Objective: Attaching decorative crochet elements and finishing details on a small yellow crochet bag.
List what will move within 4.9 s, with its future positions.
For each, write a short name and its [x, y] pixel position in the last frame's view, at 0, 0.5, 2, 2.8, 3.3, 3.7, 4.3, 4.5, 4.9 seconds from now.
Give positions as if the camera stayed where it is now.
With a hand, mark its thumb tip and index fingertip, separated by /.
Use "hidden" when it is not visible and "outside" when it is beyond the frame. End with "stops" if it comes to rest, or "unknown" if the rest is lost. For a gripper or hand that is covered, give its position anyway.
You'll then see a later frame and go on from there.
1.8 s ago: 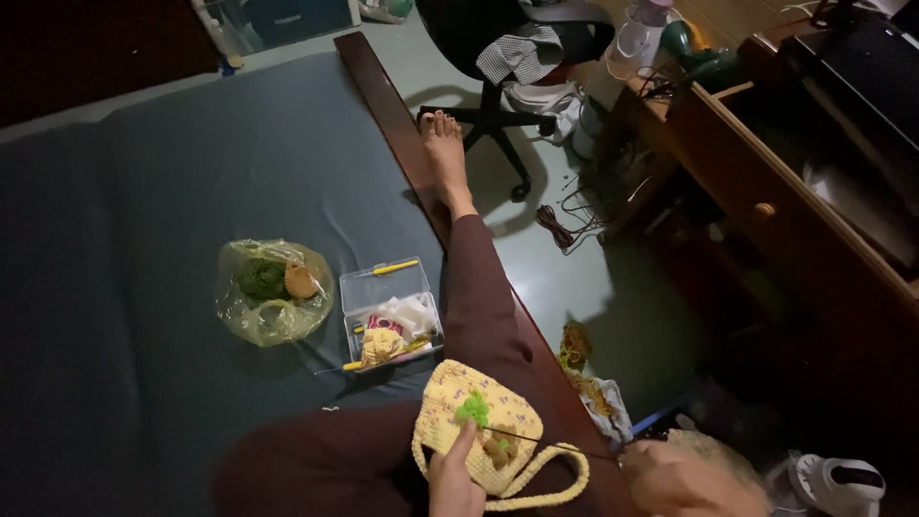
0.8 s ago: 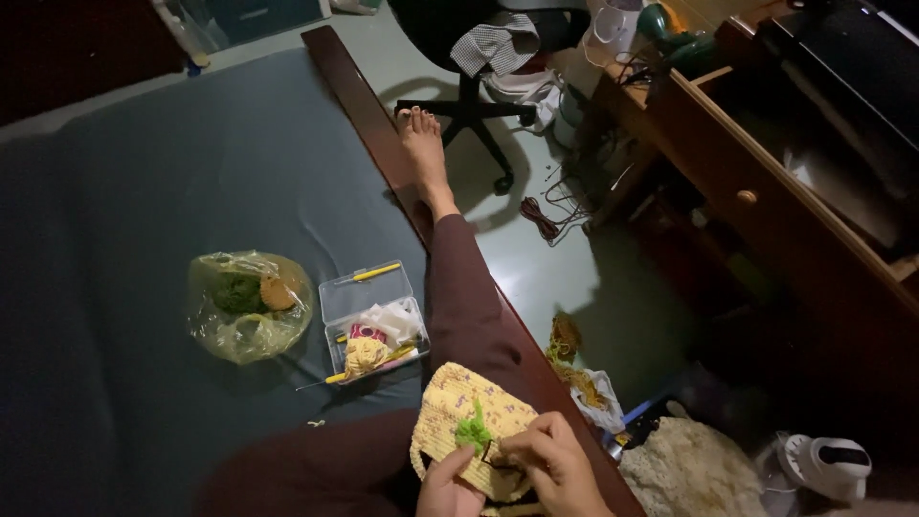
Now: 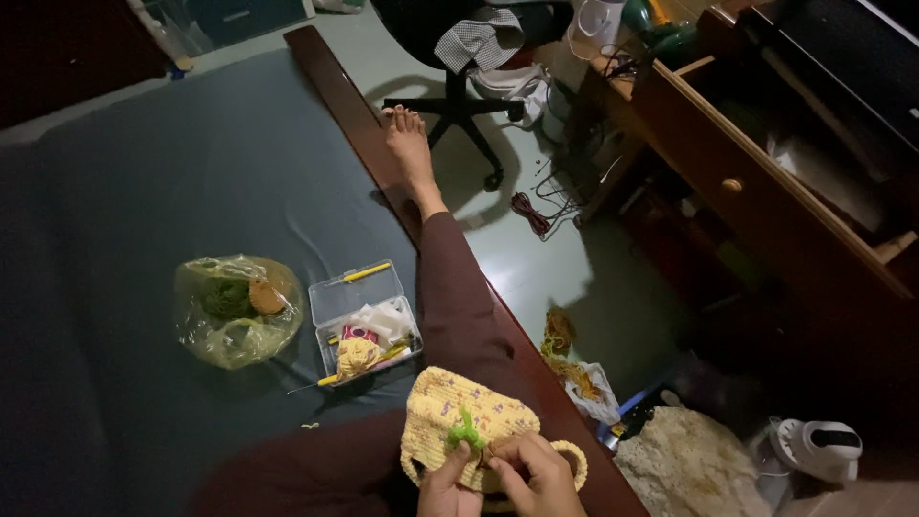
yellow crochet bag with flowers: [465, 425] [464, 425] [454, 430] [455, 430] [458, 422] [490, 426] [483, 442] [474, 436] [471, 439]
needle with dark thread: [485, 457] [487, 454] [480, 455] [484, 454] [523, 444] [567, 432] [634, 420] [569, 407] [543, 418]
left hand: [464, 450]/[455, 419] [471, 446]/[451, 410] [461, 446]/[441, 418] [465, 445]/[448, 420] [473, 444]/[461, 415] [484, 435]/[491, 406] [477, 444]/[488, 427] [465, 455]/[480, 426] [454, 465]/[473, 434]
right hand: [496, 469]/[499, 466] [497, 468]/[498, 463] [489, 463]/[487, 460] [491, 458]/[493, 458] [493, 442]/[495, 435] [636, 377]/[624, 389] [688, 380]/[684, 382] [578, 410]/[573, 395] [480, 432]/[491, 429]

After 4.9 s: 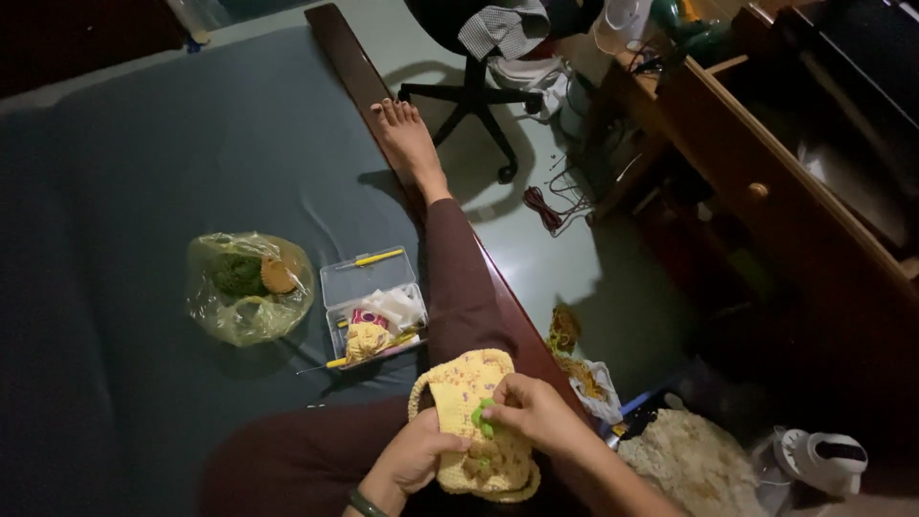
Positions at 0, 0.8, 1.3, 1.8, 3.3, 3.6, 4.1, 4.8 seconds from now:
yellow crochet bag with flowers: [478, 422] [476, 425] [461, 430] [463, 432] [461, 434] [460, 433] [463, 433] [470, 431]
needle with dark thread: [552, 407] [506, 423] [490, 441] [497, 445] [485, 455] [486, 453] stops
right hand: [488, 416]/[499, 414] [506, 408]/[503, 405] [495, 455]/[493, 443] [516, 461]/[510, 456] [497, 467]/[494, 467] [499, 463]/[497, 465] stops

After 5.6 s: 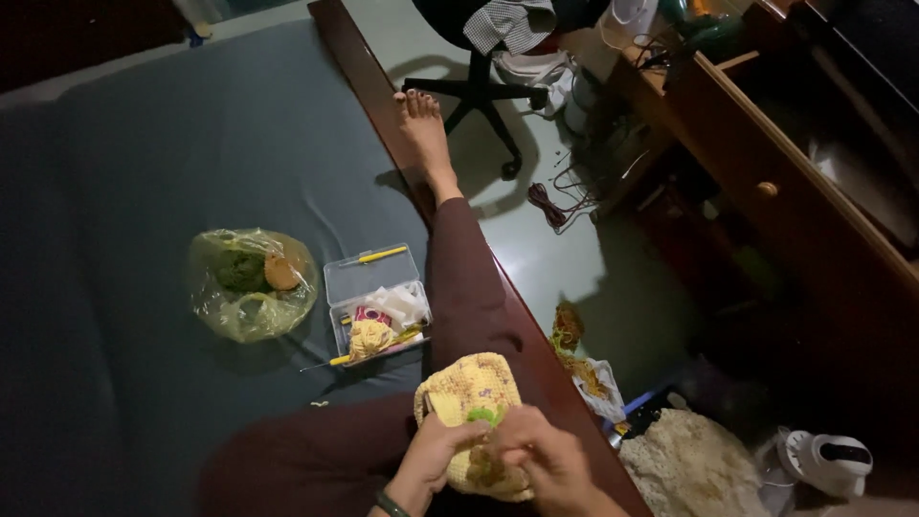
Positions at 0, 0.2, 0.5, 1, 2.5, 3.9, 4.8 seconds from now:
needle with dark thread: [550, 441] [571, 439] [619, 436] [598, 402] [498, 439] [498, 437] [504, 430]
left hand: [479, 429]/[483, 411] [475, 425]/[480, 409] [472, 423]/[479, 406] [450, 400]/[479, 400] [471, 435]/[474, 412] stops
right hand: [504, 458]/[507, 452] [610, 461]/[598, 448] [662, 428]/[655, 420] [622, 393]/[613, 386] [516, 452]/[505, 447] [515, 448]/[508, 445] [508, 440]/[512, 427]

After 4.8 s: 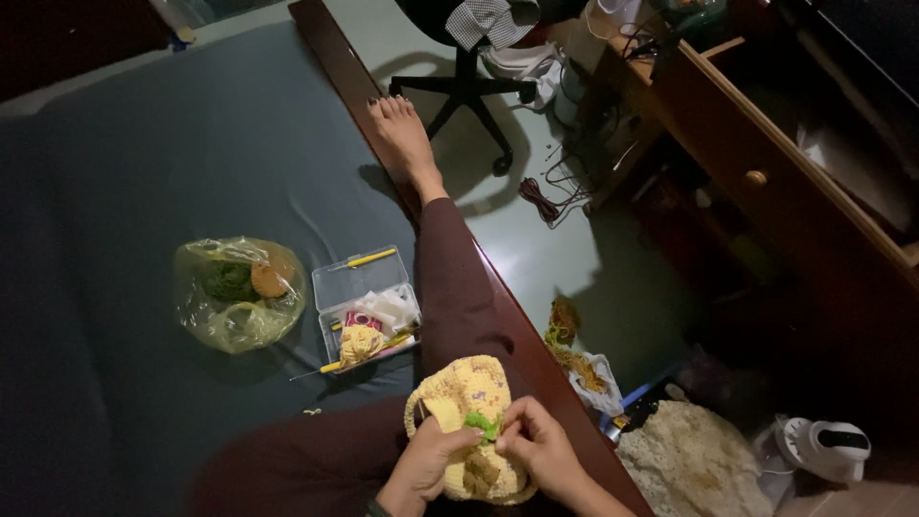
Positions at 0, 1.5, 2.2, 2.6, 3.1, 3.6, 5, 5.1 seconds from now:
left hand: [471, 435]/[478, 410] [444, 402]/[468, 391] [478, 451]/[484, 402] [482, 438]/[483, 395] [462, 437]/[472, 397] [475, 435]/[477, 402] [458, 423]/[467, 405] [458, 424]/[467, 407]
right hand: [502, 440]/[506, 428] [523, 428]/[513, 422] [506, 428]/[497, 422] [509, 434]/[501, 433] [496, 427]/[485, 428] [495, 427]/[495, 425] [508, 441]/[509, 438] [507, 446]/[507, 440]

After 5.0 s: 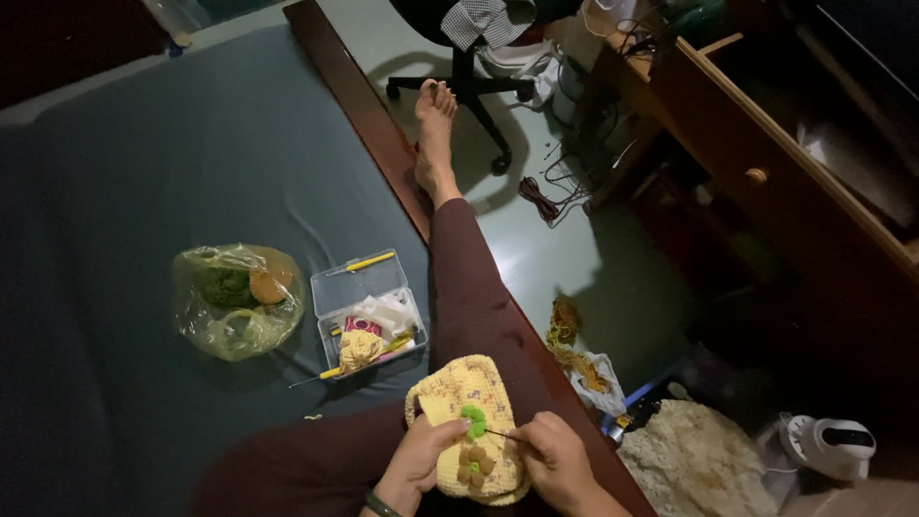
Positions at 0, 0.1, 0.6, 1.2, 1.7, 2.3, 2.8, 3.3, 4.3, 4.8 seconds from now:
yellow crochet bag with flowers: [470, 428] [468, 429] [467, 423] [456, 415] [456, 417] [461, 409] [459, 411] [461, 419] [478, 421] [487, 439]
needle with dark thread: [501, 435] [498, 439] [528, 453] [492, 447] [490, 450] [500, 441] hidden hidden [537, 408] [584, 363]
left hand: [462, 428]/[471, 410] [461, 429]/[471, 412] [465, 449]/[465, 405] [462, 441]/[460, 402] [463, 448]/[464, 412] [469, 426]/[474, 407] [468, 428]/[467, 398] [477, 438]/[478, 408] [485, 439]/[487, 421] [492, 446]/[496, 429]
right hand: [512, 446]/[513, 444] [511, 451]/[511, 445] [546, 445]/[535, 433] [512, 465]/[503, 455] [512, 463]/[503, 456] [510, 449]/[509, 451] [507, 448]/[504, 449] [511, 450]/[511, 454] [555, 398]/[555, 404] [625, 301]/[622, 311]

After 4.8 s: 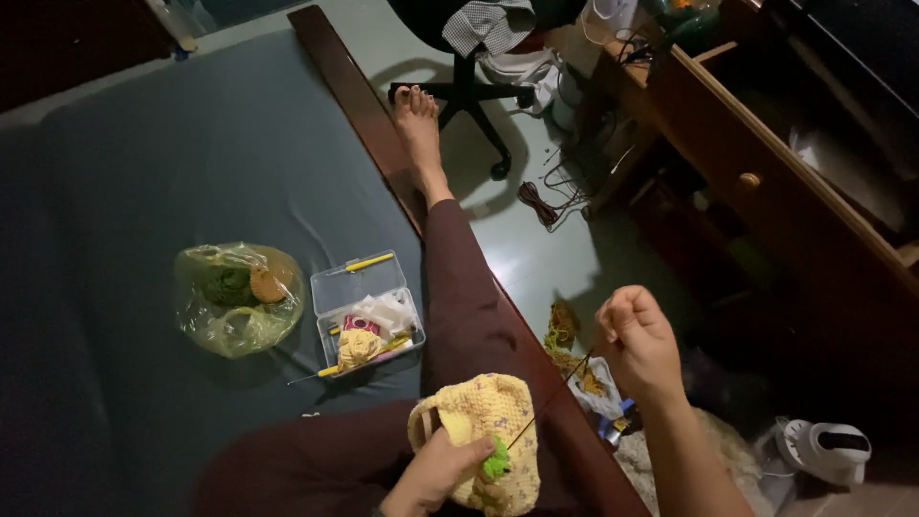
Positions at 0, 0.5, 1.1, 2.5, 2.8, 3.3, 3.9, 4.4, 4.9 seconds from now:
yellow crochet bag with flowers: [484, 438] [482, 436] [479, 431] [476, 436] [474, 437] [476, 439] [477, 438] [467, 427] [475, 433]
needle with dark thread: [582, 362] [596, 350] [515, 413] [507, 449] [505, 448] [505, 448] [503, 447] [531, 447] [574, 448]
left hand: [489, 445]/[493, 429] [484, 430]/[492, 423] [459, 414]/[483, 411] [486, 459]/[487, 425] [485, 455]/[483, 419] [489, 454]/[491, 421] [486, 453]/[492, 424] [484, 447]/[480, 423] [484, 445]/[482, 422]
right hand: [621, 301]/[618, 311] [613, 314]/[609, 316] [517, 452]/[502, 436] [523, 461]/[515, 460] [533, 467]/[514, 458] [523, 457]/[513, 457] [514, 457]/[508, 454] [493, 455]/[496, 451] [629, 481]/[637, 472]

